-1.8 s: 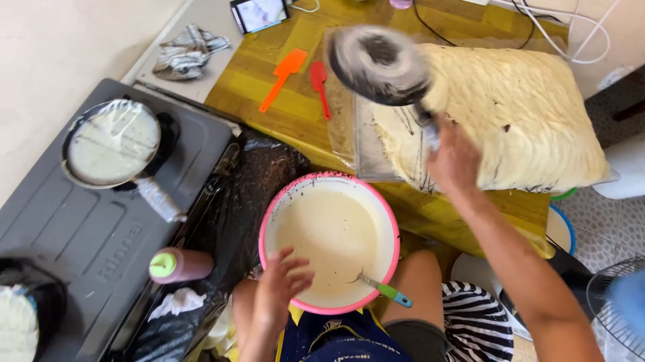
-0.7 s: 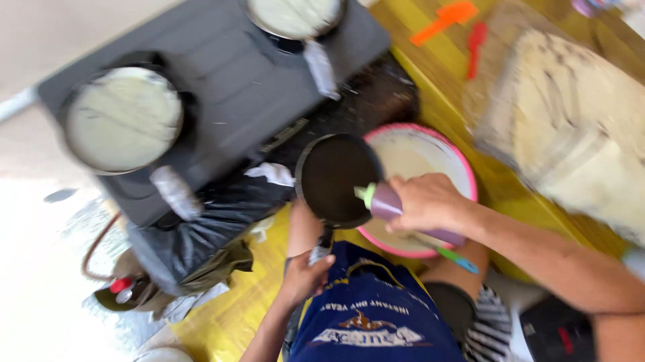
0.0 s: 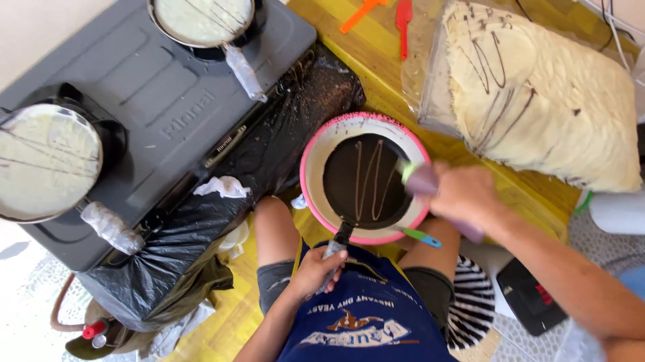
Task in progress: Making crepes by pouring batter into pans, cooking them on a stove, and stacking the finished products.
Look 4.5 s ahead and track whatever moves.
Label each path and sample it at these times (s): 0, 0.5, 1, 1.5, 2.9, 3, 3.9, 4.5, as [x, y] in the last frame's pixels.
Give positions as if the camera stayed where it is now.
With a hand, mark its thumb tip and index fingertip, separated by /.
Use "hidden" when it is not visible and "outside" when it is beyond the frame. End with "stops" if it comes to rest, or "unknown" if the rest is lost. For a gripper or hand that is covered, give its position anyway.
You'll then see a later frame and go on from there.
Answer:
black frying pan with wrapped handle: [368, 181] [101, 195] [326, 171] [346, 170] [383, 165] [381, 179] [360, 167] [364, 184]
purple squeeze bottle with green cap: [438, 196] [253, 136] stops
ladle with green and blue handle: [411, 233] [411, 233] [394, 229] [432, 206] [417, 179] [423, 176] [427, 202] [392, 227]
left hand: [345, 251]/[340, 265] [219, 289]/[225, 285] [311, 248]/[300, 262] [319, 216]/[295, 222] [354, 206]/[354, 229] [356, 209]/[352, 231] [333, 217]/[311, 220] [320, 227]/[308, 232]
right hand: [410, 208]/[434, 182] [243, 158]/[259, 123] [410, 238]/[409, 237] [464, 227]/[463, 218] [451, 222]/[449, 200] [453, 220]/[454, 198] [455, 239]/[452, 220] [408, 242]/[401, 235]

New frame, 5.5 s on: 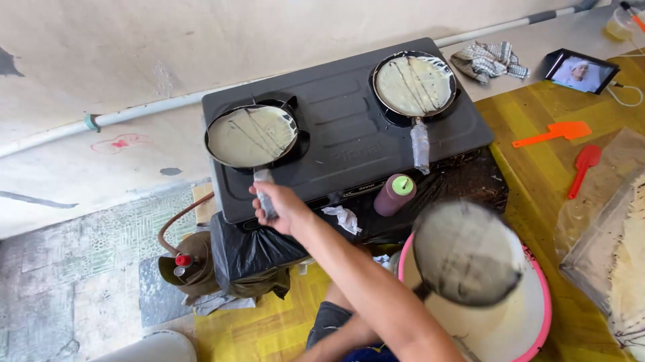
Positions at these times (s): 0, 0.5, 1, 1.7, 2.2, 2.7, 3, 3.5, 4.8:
black frying pan with wrapped handle: [467, 252] [261, 132] [251, 135] stops
black frying pan with wrapped handle: [251, 136] [430, 149] outside outside [390, 182] [328, 213] [428, 270] [493, 324] [420, 249]
purple squeeze bottle with green cap: [395, 195] [395, 195] [395, 195] [395, 195] [401, 199] [406, 202] [506, 315] outside [388, 199]
ladle with green and blue handle: outside outside outside outside outside outside outside hidden [461, 350]
left hand: [391, 318]/[391, 326] [273, 189]/[280, 201] [245, 218]/[268, 215] [335, 286]/[344, 301] [421, 314]/[414, 288] [327, 308]/[317, 318] [386, 331]/[371, 342] outside [377, 322]/[361, 323]
right hand: [256, 185]/[252, 192] [482, 279]/[454, 257] outside/[624, 354] outside [428, 281]/[409, 297] [394, 209]/[421, 190] [488, 300]/[486, 274] outside outside

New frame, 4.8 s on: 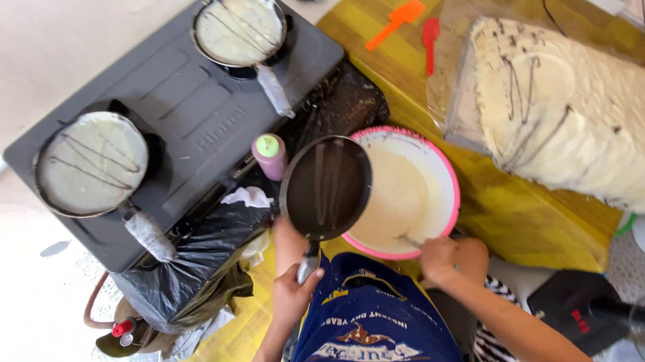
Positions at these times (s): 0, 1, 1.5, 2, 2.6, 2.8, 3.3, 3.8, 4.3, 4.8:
black frying pan with wrapped handle: [326, 188] [375, 185] [364, 173] [406, 174] [417, 194] [414, 189] [408, 181] [396, 195] [376, 190] [343, 89]
black frying pan with wrapped handle: [239, 28] [239, 28] [239, 28] [239, 28] [239, 28] [239, 28] [239, 28] [239, 28] [239, 28] outside
ladle with green and blue handle: [414, 242] [426, 205] [436, 174] [421, 199] [460, 191] [463, 194] [429, 237] [415, 239] [436, 248] [436, 248]
left hand: [320, 271]/[308, 280] [347, 225]/[339, 243] [343, 236]/[346, 252] [375, 222]/[372, 241] [375, 248]/[364, 259] [371, 247]/[362, 258] [348, 227]/[330, 232] [340, 234]/[325, 235] [346, 234]/[330, 238] [328, 169]/[330, 188]
right hand: [438, 242]/[440, 243] [475, 247]/[472, 227] [485, 218]/[481, 199] [472, 244]/[470, 225] [487, 241]/[495, 220] [499, 244]/[509, 224] [436, 251]/[440, 264] [423, 249]/[422, 256] [375, 157]/[370, 147] [274, 46]/[269, 57]

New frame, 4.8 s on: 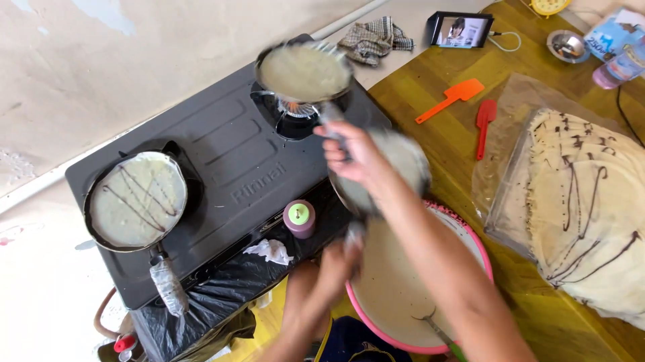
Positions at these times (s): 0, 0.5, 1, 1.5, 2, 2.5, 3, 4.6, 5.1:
black frying pan with wrapped handle: [388, 171] [299, 95] [293, 96] stops
black frying pan with wrapped handle: [303, 71] [482, 193] [608, 202] [613, 196] [403, 168] [219, 240] [367, 279] [319, 245] [390, 261]
purple squeeze bottle with green cap: [299, 218] [299, 218] [299, 218] [299, 218] [299, 218] [302, 218] [432, 337] hidden [308, 212]
ladle with green and blue handle: [443, 337] [443, 337] [443, 337] [443, 337] [443, 337] [443, 337] [443, 337] [443, 337] [465, 320]
left hand: [357, 245]/[356, 266] [317, 144]/[325, 155] [364, 243]/[393, 283] [363, 291]/[374, 314] [421, 322]/[408, 279] [252, 355]/[248, 357] [336, 350]/outside [304, 356]/[301, 353] [349, 321]/[331, 317]
right hand: [328, 126]/[321, 133] [524, 302]/[491, 271] [617, 303]/outside outside [446, 283]/[417, 291] [290, 244]/[318, 201] [409, 352]/[425, 316] [408, 293]/[413, 283] [494, 343]/[491, 340]

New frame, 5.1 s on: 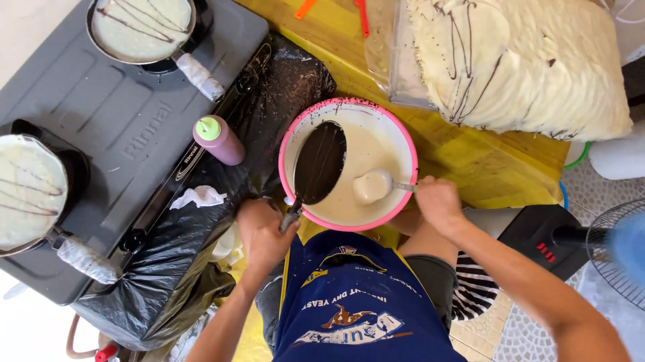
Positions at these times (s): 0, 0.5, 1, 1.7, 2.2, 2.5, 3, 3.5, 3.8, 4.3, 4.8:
black frying pan with wrapped handle: [319, 163] [330, 160] [310, 150] [357, 157] [365, 164] [367, 166] [349, 166] [348, 172] [354, 172] [354, 165] [309, 177]
ladle with green and blue handle: [399, 186] [390, 177] [382, 141] [379, 165] [411, 157] [407, 161] [386, 208] [382, 213] [384, 216] [381, 212] [381, 212]
left hand: [298, 225]/[285, 232] [304, 210]/[300, 228] [292, 210]/[299, 228] [333, 197]/[334, 219] [339, 224]/[335, 239] [337, 224]/[333, 239] [302, 218]/[288, 227] [299, 225]/[296, 230] [298, 228]/[303, 227] [313, 229]/[308, 228] [312, 230]/[310, 235]
right hand: [429, 196]/[426, 195] [431, 206]/[432, 187] [424, 173]/[422, 153] [418, 199]/[420, 180] [441, 198]/[449, 180] [437, 200]/[445, 181] [406, 224]/[403, 216] [392, 220]/[395, 217] [391, 213]/[399, 217] [249, 259]/[242, 246] [72, 269]/[112, 243]

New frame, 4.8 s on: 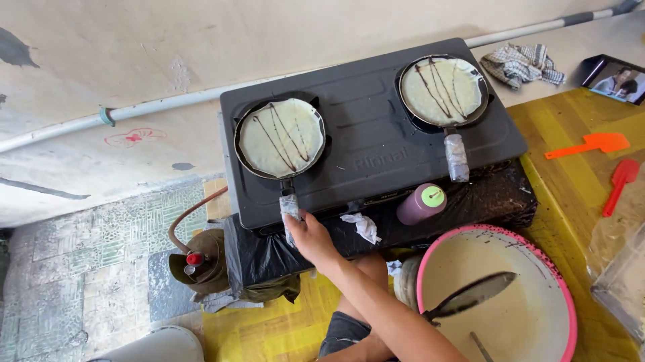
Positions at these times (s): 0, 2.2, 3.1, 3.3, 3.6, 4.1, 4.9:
black frying pan with wrapped handle: [281, 138] outside [289, 197] [329, 209] [447, 276] [517, 341] [283, 195]
black frying pan with wrapped handle: [474, 294] [275, 138] stops
purple squeeze bottle with green cap: [421, 204] [421, 204] [418, 203] [437, 208] outside outside [400, 210]
left hand: [451, 344]/[442, 345] [374, 313]/[363, 310] [318, 313]/[314, 307] [335, 311]/[329, 318] [409, 346]/[391, 356] outside [318, 322]/[318, 322]
right hand: [281, 215]/[298, 210] outside [397, 217]/[445, 193] [424, 210]/[459, 197] [509, 354]/[541, 319] outside [385, 225]/[418, 198]

